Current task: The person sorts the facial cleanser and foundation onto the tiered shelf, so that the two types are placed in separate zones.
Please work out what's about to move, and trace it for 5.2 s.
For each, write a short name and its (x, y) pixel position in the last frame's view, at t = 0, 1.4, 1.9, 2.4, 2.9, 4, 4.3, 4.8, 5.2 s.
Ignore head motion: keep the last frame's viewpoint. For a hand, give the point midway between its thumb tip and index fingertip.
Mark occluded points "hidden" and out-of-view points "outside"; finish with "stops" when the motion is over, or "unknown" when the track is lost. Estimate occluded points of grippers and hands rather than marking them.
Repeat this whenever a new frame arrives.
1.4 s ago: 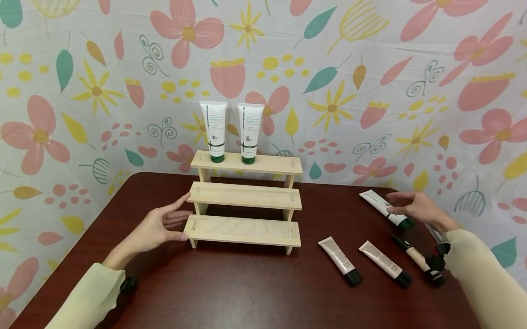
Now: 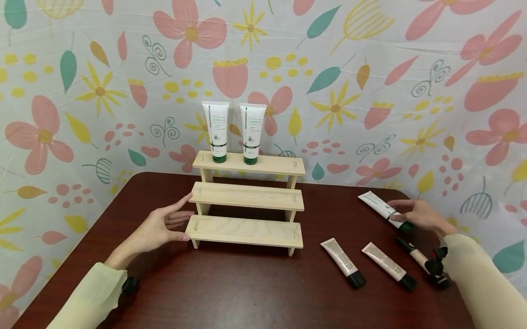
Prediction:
white facial cleanser tube with green cap: (385, 211) (369, 214) (368, 215) (366, 215) (364, 216) (360, 216) (359, 216) (351, 213) (347, 211)
right hand: (397, 211) (382, 209) (380, 210) (378, 211) (375, 212) (371, 216) (369, 218) (362, 215) (359, 212)

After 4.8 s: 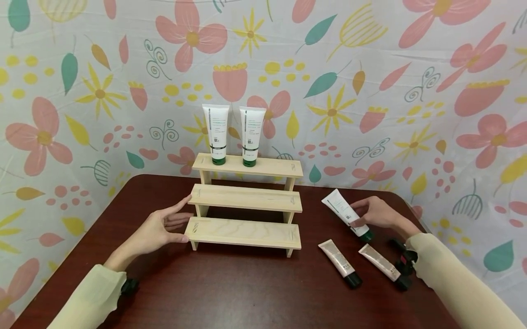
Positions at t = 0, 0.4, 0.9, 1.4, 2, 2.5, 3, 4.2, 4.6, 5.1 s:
white facial cleanser tube with green cap: (348, 215) (344, 212) (341, 208) (337, 199) (332, 192) (326, 183) (321, 164) (285, 137) stops
right hand: (358, 217) (355, 213) (352, 210) (348, 204) (343, 195) (336, 185) (330, 168) (293, 140) stops

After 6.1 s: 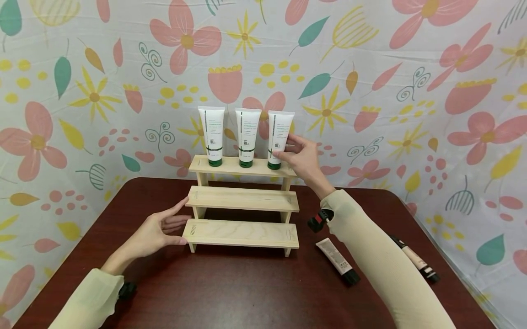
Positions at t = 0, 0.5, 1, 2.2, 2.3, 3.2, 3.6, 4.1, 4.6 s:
right hand: (286, 143) (287, 143) (307, 159) (342, 236) (344, 242) (346, 255) (343, 255) (342, 255) (339, 258)

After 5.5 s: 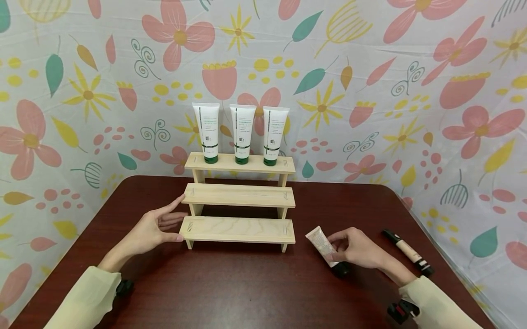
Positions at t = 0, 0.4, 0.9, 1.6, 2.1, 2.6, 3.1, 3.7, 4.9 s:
pink foundation tube with black cap: (327, 250) (323, 246) (321, 242) (317, 232) (310, 224) (295, 212) (268, 196) (237, 185) (210, 177)
right hand: (333, 251) (331, 246) (329, 243) (325, 234) (318, 226) (303, 214) (276, 198) (244, 185) (218, 177)

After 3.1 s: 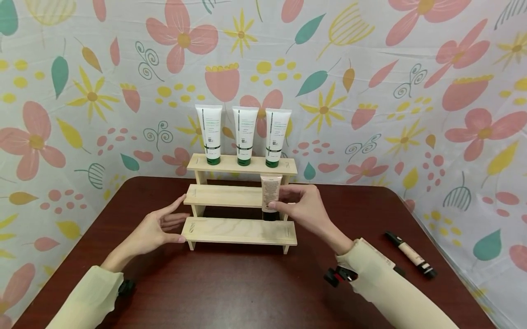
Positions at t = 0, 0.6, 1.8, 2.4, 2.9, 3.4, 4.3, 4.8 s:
pink foundation tube with black cap: (270, 197) (239, 186) (212, 178) stops
right hand: (278, 199) (246, 186) (221, 179) (219, 179) (220, 181) (222, 183) (253, 191) (292, 201)

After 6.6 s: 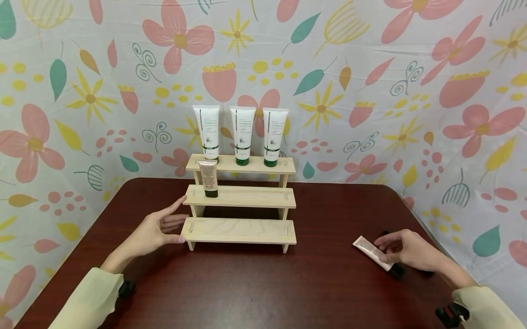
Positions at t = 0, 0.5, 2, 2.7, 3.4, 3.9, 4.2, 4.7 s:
pink foundation tube with black cap: (378, 257) (375, 257) (370, 256) (359, 254) (347, 248) (335, 243) (329, 239) (319, 229)
right hand: (386, 252) (384, 253) (378, 254) (367, 251) (356, 244) (344, 241) (337, 239) (328, 228)

